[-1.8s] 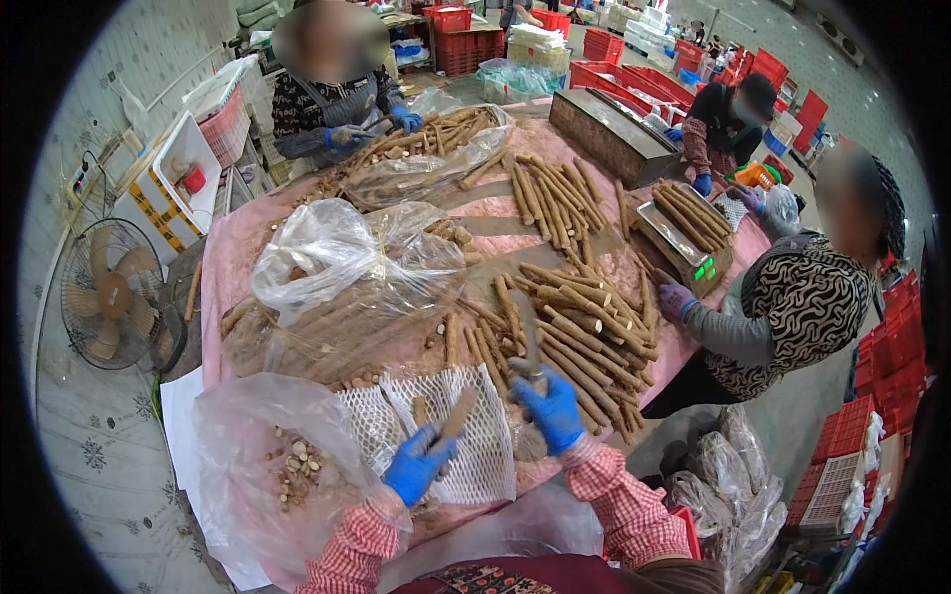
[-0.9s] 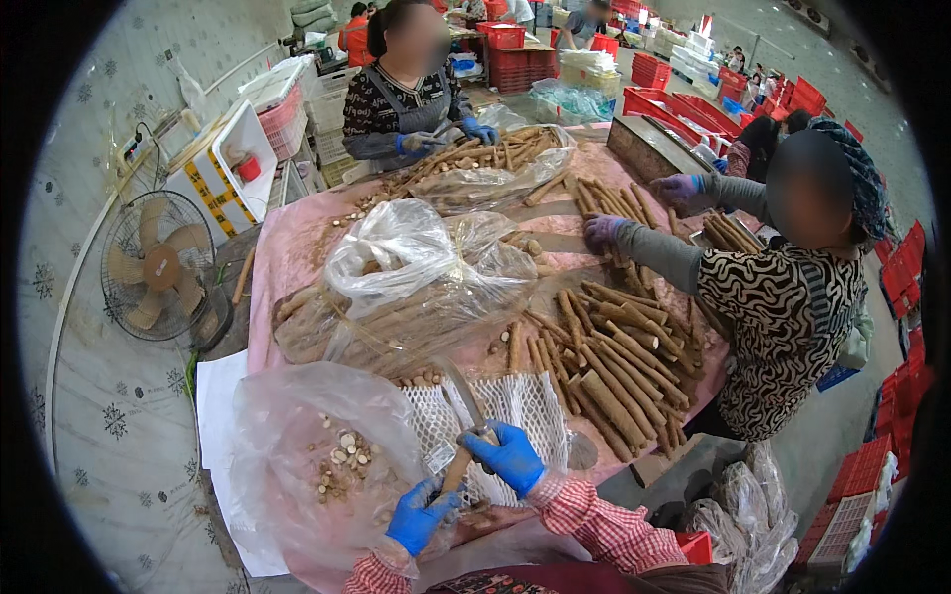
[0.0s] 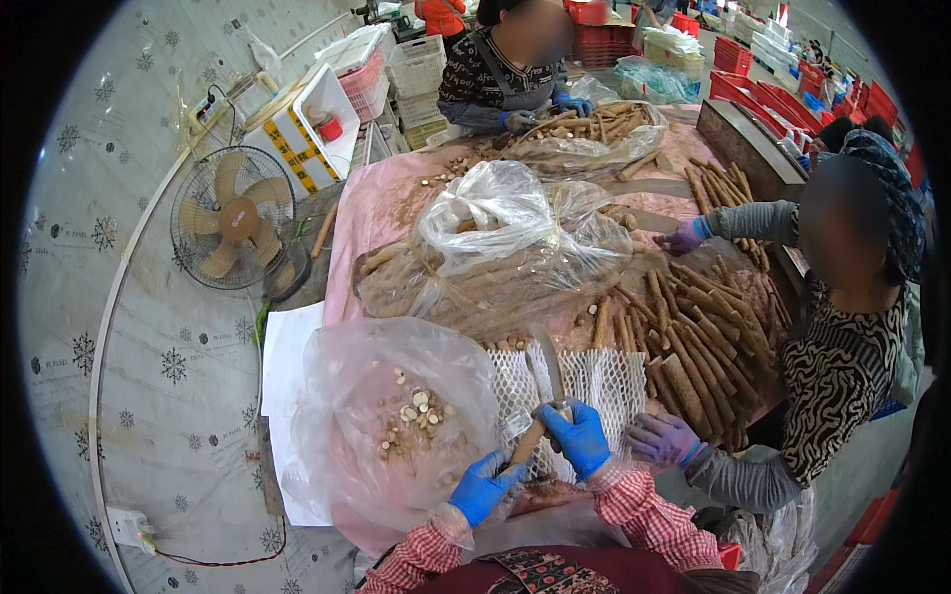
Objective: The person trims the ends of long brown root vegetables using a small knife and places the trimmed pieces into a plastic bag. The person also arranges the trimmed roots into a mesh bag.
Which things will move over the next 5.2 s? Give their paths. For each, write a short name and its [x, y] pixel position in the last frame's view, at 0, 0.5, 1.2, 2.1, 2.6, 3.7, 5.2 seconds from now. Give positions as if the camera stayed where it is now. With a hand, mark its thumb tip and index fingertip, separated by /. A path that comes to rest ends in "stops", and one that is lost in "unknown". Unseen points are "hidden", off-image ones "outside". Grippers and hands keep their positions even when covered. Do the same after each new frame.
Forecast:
small curved knife: [551, 368] [552, 371] [545, 373] [474, 440] [399, 461] [454, 421] [740, 349]
slender brown root: [526, 443] [529, 447] [524, 446] [457, 457] [402, 474] [374, 465] [686, 358]
left hand: [521, 468]/[523, 457] [525, 473]/[528, 467] [521, 467]/[523, 458] [462, 471]/[455, 455] [409, 486]/[392, 473] [385, 451]/[392, 439] [531, 428]/[529, 416]
right hand: [543, 410]/[540, 414] [545, 415]/[542, 419] [539, 417]/[536, 420] [495, 446]/[503, 434] [439, 464]/[448, 453] [443, 443]/[454, 439] [704, 382]/[703, 383]

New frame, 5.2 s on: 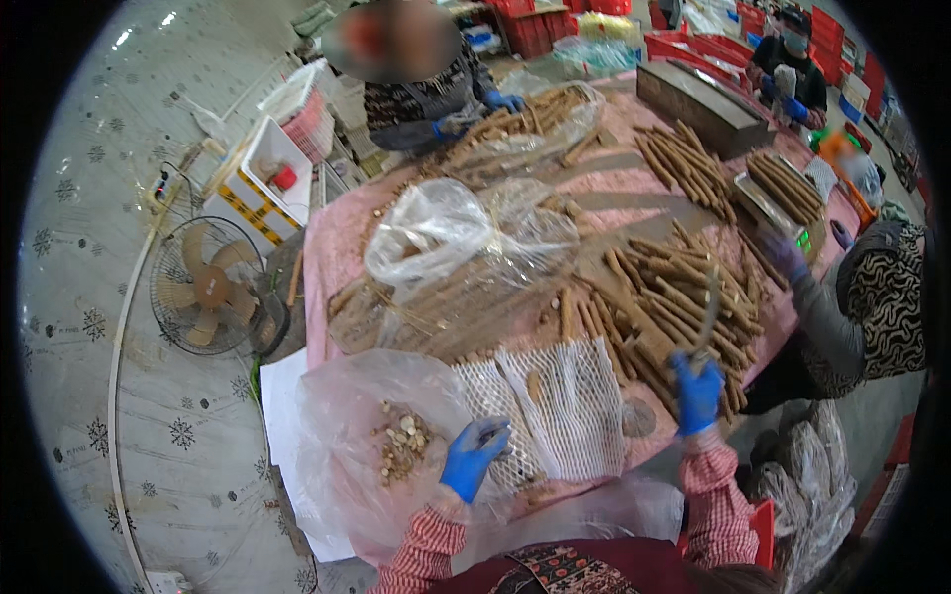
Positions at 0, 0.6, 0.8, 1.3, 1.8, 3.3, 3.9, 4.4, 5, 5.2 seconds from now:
small curved knife: [710, 315] [731, 318] [736, 317] [597, 352] [498, 400] [489, 385] [491, 396] [758, 417] [710, 590] [702, 492]
short brown root piece: [533, 386] [533, 381] [544, 384] [532, 410] [494, 458] [444, 453] [466, 459] [723, 452] hidden hidden
left hand: [504, 433]/[504, 421] [545, 401]/[527, 394] [552, 396]/[532, 391] [524, 420]/[528, 417] [510, 466]/[509, 446] [436, 449]/[459, 442] [464, 461]/[481, 454] [553, 416]/[552, 400] [553, 430]/[543, 419] [571, 430]/[566, 419]
right hand: [677, 357]/[678, 358] [727, 344]/[737, 343] [724, 346]/[733, 343] [592, 397]/[588, 385] [501, 440]/[503, 440] [496, 423]/[500, 421] [489, 441]/[485, 430] [730, 454]/[733, 457] outside [689, 491]/[696, 489]

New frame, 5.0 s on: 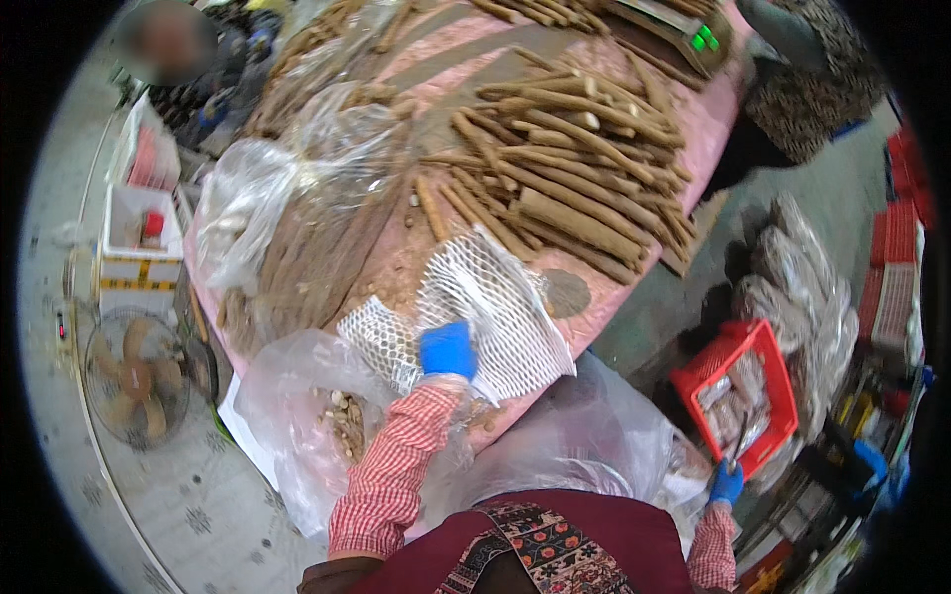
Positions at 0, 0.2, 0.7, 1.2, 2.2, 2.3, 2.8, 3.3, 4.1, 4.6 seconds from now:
small curved knife: [739, 441] [682, 350] [434, 345] [447, 302] [731, 387] [744, 393] [714, 344] [339, 450] [466, 281] [437, 313]
white foam mesh sleeve: [495, 315] [505, 306] [433, 371] [397, 354] [730, 353] [751, 362] [681, 321] [319, 440] [311, 445] [311, 445]
white foam mesh sleeve with label: [382, 342] [382, 342] [382, 342] [382, 342] [382, 342] [382, 342] [382, 342] [382, 342] [400, 347] [419, 354]
left hand: [479, 340]/[465, 332] [492, 337]/[482, 327] [414, 358]/[415, 343] [366, 353]/[360, 340] [590, 365]/[590, 343] [612, 372]/[611, 352] [618, 405]/[604, 378] [348, 456]/[333, 441] [444, 368]/[403, 350] [434, 354]/[384, 369]
right hand: [726, 463]/[732, 464] [666, 354]/[674, 348] [439, 391]/[443, 376] [452, 362]/[452, 327] [713, 392]/[728, 389] [729, 399]/[741, 398] [692, 368]/[705, 347] [370, 488]/[370, 467] [471, 337]/[477, 334] [452, 353]/[460, 359]

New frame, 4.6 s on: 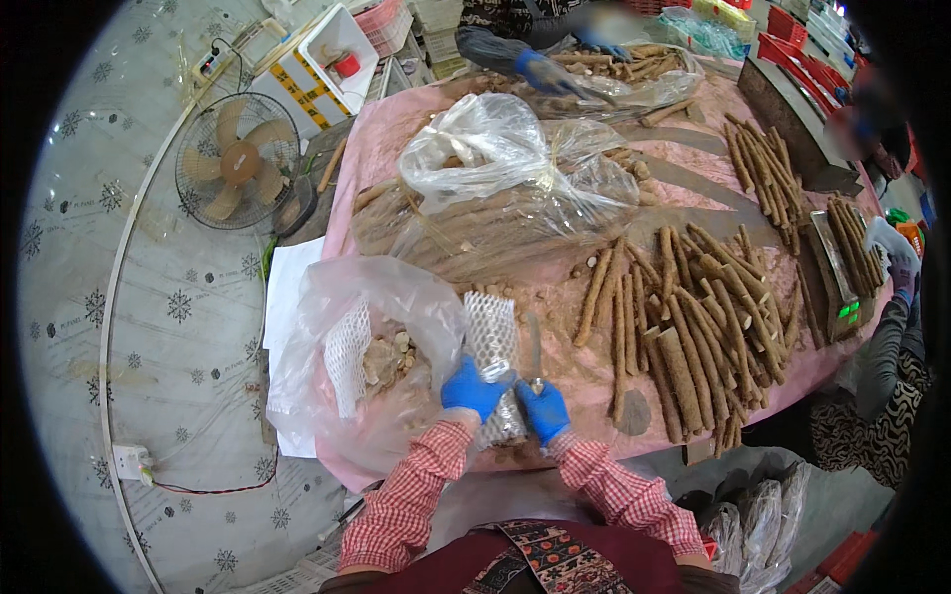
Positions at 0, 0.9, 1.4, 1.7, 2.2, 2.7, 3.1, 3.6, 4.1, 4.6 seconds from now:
small curved knife: [535, 349] [585, 346] [553, 350] [545, 349] [568, 434] [551, 369] [561, 424] [554, 407] [582, 418] [582, 433]
white foam mesh sleeve with label: [495, 364] [534, 379] [539, 385] [536, 384] [538, 384] [537, 386] [543, 388] [539, 392] [548, 395] [546, 400]
left hand: [515, 378]/[462, 353] [530, 346]/[509, 307] [525, 345]/[518, 333] [523, 340]/[521, 329] [510, 331]/[510, 325] [521, 369]/[518, 355] [516, 360]/[519, 352] [520, 391]/[523, 371] [528, 380]/[531, 373] [528, 404]/[531, 386]
right hand: [520, 385]/[521, 394] [569, 389]/[571, 387] [557, 389]/[567, 387] [552, 385]/[559, 387] [573, 472]/[576, 474] [559, 410]/[562, 410] [572, 463]/[574, 470] [563, 442]/[564, 454] [586, 457]/[582, 468] [589, 478]/[585, 487]

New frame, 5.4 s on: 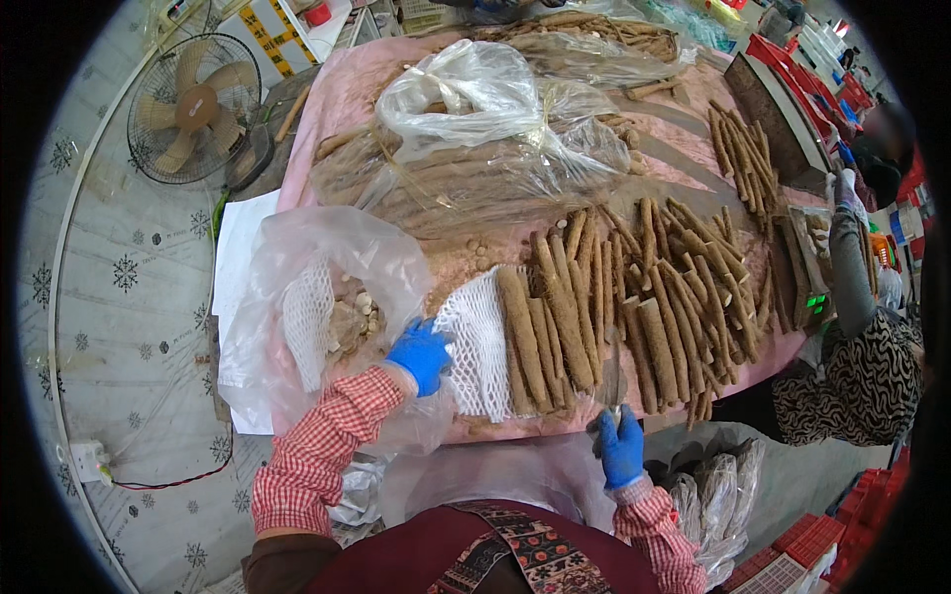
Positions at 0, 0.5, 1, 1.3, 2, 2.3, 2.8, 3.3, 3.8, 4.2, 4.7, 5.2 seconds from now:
small curved knife: [615, 374] [567, 348] [552, 355] [478, 371] [386, 360] [398, 342] [401, 317] [358, 372] [400, 364] [401, 343] [740, 350] [690, 330]
white foam mesh sleeve with label: [475, 345] [474, 318] stops
long tapered brown root: [522, 336] [522, 336] [500, 319] [377, 366] [321, 405] [296, 398] [273, 399] [295, 404] [271, 415] [305, 385] [698, 298] [710, 295]
thick brown root: [517, 379] [517, 379] [517, 379] [517, 379] [517, 379] [517, 379] [517, 379] [517, 379] [517, 379] [517, 379] [517, 379] [509, 337]
left hand: [444, 381]/[450, 368] [489, 384]/[488, 355] [481, 317]/[491, 302] [385, 357]/[394, 338] [339, 419]/[326, 397] [310, 406]/[304, 385] [253, 402]/[271, 364] [301, 396]/[312, 376] [271, 414]/[282, 390] [352, 389]/[354, 375] [509, 365]/[499, 342] [513, 311]/[493, 299]
right hand: [598, 414]/[600, 419] [562, 376]/[579, 368] [523, 419]/[539, 392] [471, 392]/[478, 370] [390, 376]/[399, 368] [409, 382]/[415, 376] [372, 397]/[376, 381] [367, 392]/[381, 388] [391, 383]/[402, 378] [396, 402]/[398, 383] [695, 361]/[713, 352] [689, 362]/[703, 364]

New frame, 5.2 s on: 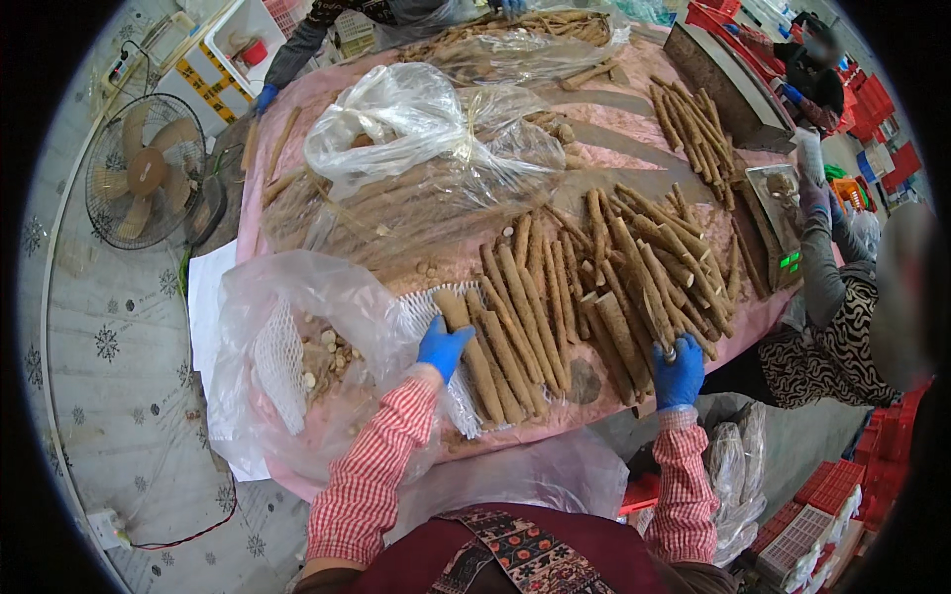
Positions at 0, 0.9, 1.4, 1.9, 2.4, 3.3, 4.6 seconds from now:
small curved knife: [655, 315] [633, 303] [356, 412] [349, 376] [342, 372] [345, 387] [712, 293]
thick brown root: [470, 353] [445, 378] [343, 430] [267, 453] [263, 457] [276, 456] [670, 274]
left hand: [471, 326]/[452, 316] [458, 398]/[453, 372] [368, 446]/[355, 422] [287, 444]/[282, 421] [284, 451]/[290, 422] [287, 452]/[297, 437] [478, 340]/[456, 334]
right hand: [659, 348]/[674, 347] [623, 329]/[634, 334] [394, 414]/[396, 403] [369, 417]/[376, 410] [331, 434]/[331, 421] [353, 421]/[361, 420] [712, 309]/[721, 298]

